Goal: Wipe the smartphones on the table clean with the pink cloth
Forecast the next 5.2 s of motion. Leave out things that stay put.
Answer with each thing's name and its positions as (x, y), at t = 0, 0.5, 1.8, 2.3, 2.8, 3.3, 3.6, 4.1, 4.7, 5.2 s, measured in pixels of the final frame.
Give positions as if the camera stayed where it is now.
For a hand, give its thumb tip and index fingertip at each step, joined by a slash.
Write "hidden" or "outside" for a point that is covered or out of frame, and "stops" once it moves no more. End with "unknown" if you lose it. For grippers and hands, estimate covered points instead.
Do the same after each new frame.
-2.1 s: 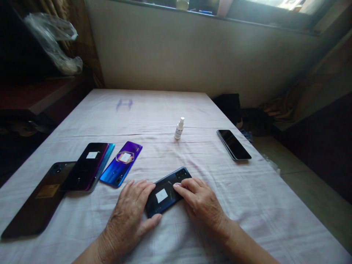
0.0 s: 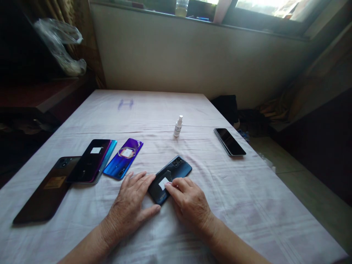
dark blue smartphone with white sticker: (169, 176) (168, 173) (172, 169) (173, 169) (173, 173) (173, 174) (173, 177) stops
pink cloth: (168, 185) (165, 178) (153, 181) (150, 184) (155, 191) (157, 193) (162, 197) (169, 203) (170, 191) (172, 179)
left hand: (154, 202)/(156, 176) (154, 201)/(153, 176) (149, 194)/(149, 181) (146, 191)/(148, 182) (146, 191)/(155, 183) (146, 192)/(156, 184) (150, 193)/(156, 185) (150, 193)/(157, 184) (155, 200)/(157, 184) (157, 200)/(158, 184)
right hand: (172, 189)/(166, 185) (168, 182)/(163, 179) (154, 187)/(151, 183) (151, 191)/(147, 187) (161, 198)/(152, 197) (164, 195)/(154, 197) (168, 200)/(159, 202) (177, 204)/(167, 208) (176, 193)/(167, 193) (178, 183)/(169, 182)

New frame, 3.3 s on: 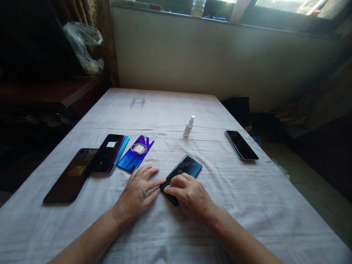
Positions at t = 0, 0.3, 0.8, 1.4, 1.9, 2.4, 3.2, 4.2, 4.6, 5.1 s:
pink cloth: (167, 188) (171, 193) (179, 199) (179, 188) (181, 176) (182, 175) hidden (174, 174) (181, 183) (176, 192)
left hand: (156, 187)/(166, 180) (159, 188)/(166, 181) (160, 188)/(166, 181) (164, 195)/(167, 181) (166, 196)/(168, 181) (170, 198)/(168, 179) (168, 194)/(168, 171) (163, 194)/(168, 170) (164, 194)/(167, 169) (166, 193)/(168, 168)
right hand: (173, 191)/(164, 192) (177, 196)/(169, 197) (187, 200)/(177, 203) (186, 191)/(176, 190) (187, 181)/(179, 180) (188, 179)/(179, 177) (183, 186)/(175, 182) (177, 178)/(172, 176) (189, 186)/(179, 185) (181, 194)/(174, 196)

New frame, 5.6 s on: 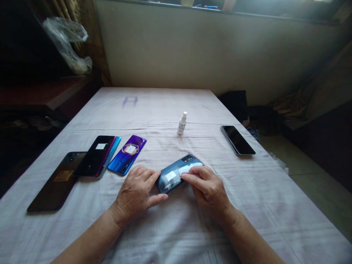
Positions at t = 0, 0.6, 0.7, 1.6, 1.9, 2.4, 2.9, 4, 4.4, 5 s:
dark blue smartphone with white sticker: (178, 172) (175, 168) (175, 167) (174, 168) (174, 168) (175, 167) (174, 168) (174, 169) (172, 169) (168, 165)
pink cloth: (183, 175) (168, 178) (169, 177) (181, 163) (182, 163) (187, 160) (193, 155) (183, 161) (174, 169) (171, 159)
left hand: (168, 195)/(161, 174) (162, 187)/(160, 177) (162, 187)/(161, 178) (160, 184)/(160, 177) (160, 184)/(160, 177) (160, 185)/(160, 177) (159, 185)/(161, 178) (158, 186)/(160, 178) (158, 186)/(161, 178) (153, 180)/(157, 175)
right hand: (193, 180)/(180, 177) (178, 188)/(165, 179) (179, 186)/(165, 177) (189, 173)/(179, 162) (191, 172)/(179, 162) (195, 169)/(184, 159) (200, 165)/(191, 153) (191, 172)/(179, 159) (183, 178)/(170, 169) (180, 170)/(168, 160)

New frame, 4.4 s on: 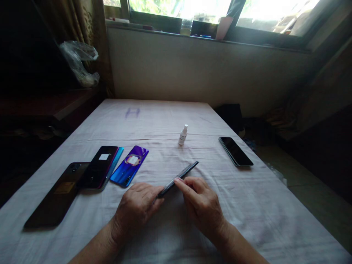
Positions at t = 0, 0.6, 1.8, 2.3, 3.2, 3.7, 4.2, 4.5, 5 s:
dark blue smartphone with white sticker: (176, 180) (171, 176) (177, 173) (178, 175) (172, 175) (177, 169) (184, 164) (184, 164) (184, 168)
pink cloth: (178, 180) (175, 170) (166, 180) (165, 184) (175, 171) (191, 178) (196, 169) (198, 169) (191, 179)
left hand: (162, 197)/(165, 189) (157, 192)/(161, 186) (159, 189)/(165, 181) (161, 190)/(165, 184) (157, 186)/(162, 180) (178, 174)/(171, 168) (175, 171)/(181, 165) (176, 174)/(181, 166) (177, 176)/(181, 169)
right hand: (187, 189)/(175, 180) (183, 181)/(172, 171) (174, 188)/(162, 180) (172, 193)/(160, 185) (183, 184)/(171, 170) (199, 177)/(195, 160) (202, 167)/(196, 151) (203, 166)/(196, 151) (197, 174)/(190, 158)

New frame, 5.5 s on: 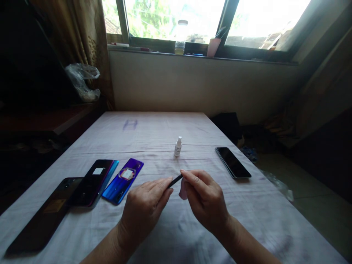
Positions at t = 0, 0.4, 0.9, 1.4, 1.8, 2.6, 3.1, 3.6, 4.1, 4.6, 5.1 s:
dark blue smartphone with white sticker: (174, 182) (171, 182) (163, 183) (153, 195) (158, 192) (156, 199) (156, 203) (154, 200) stops
pink cloth: (183, 191) (183, 194) (174, 178) (173, 179) (183, 190) (173, 186) (170, 189) (177, 180) (167, 189) (166, 188) (161, 192)
left hand: (170, 190)/(174, 179) (167, 188)/(169, 187) (161, 187)/(164, 181) (146, 215)/(148, 192) (147, 208)/(158, 199) (150, 208)/(152, 198) (149, 212)/(156, 201) (145, 211)/(152, 201) (146, 211)/(153, 200) (143, 210)/(149, 202) (144, 213)/(151, 203)
right hand: (188, 184)/(179, 171) (185, 183)/(177, 175) (182, 184)/(171, 177) (177, 184)/(171, 179) (187, 187)/(179, 179) (182, 194)/(172, 185) (179, 197)/(169, 188) (185, 185)/(177, 178) (176, 196)/(166, 188) (173, 196)/(164, 187) (169, 200)/(159, 190)

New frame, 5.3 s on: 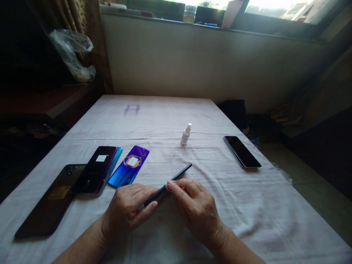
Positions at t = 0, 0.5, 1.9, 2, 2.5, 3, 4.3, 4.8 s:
dark blue smartphone with white sticker: (166, 188) (167, 184) (172, 179) (171, 181) (173, 180) (168, 175) (208, 163) (244, 147)
pink cloth: (169, 185) (171, 181) (168, 182) (173, 179) (192, 164) (196, 163) (202, 176) (202, 176)
left hand: (155, 202)/(160, 191) (155, 202)/(160, 191) (157, 198)/(158, 189) (157, 198)/(157, 189) (156, 198)/(158, 189) (151, 187)/(152, 186) (150, 179)/(154, 176) (154, 184)/(156, 180)
right hand: (178, 192)/(167, 184) (178, 189)/(168, 180) (175, 188)/(166, 181) (181, 184)/(172, 177) (200, 169)/(191, 162) (201, 168)/(194, 161) (213, 175)/(216, 155) (238, 153)/(254, 149)

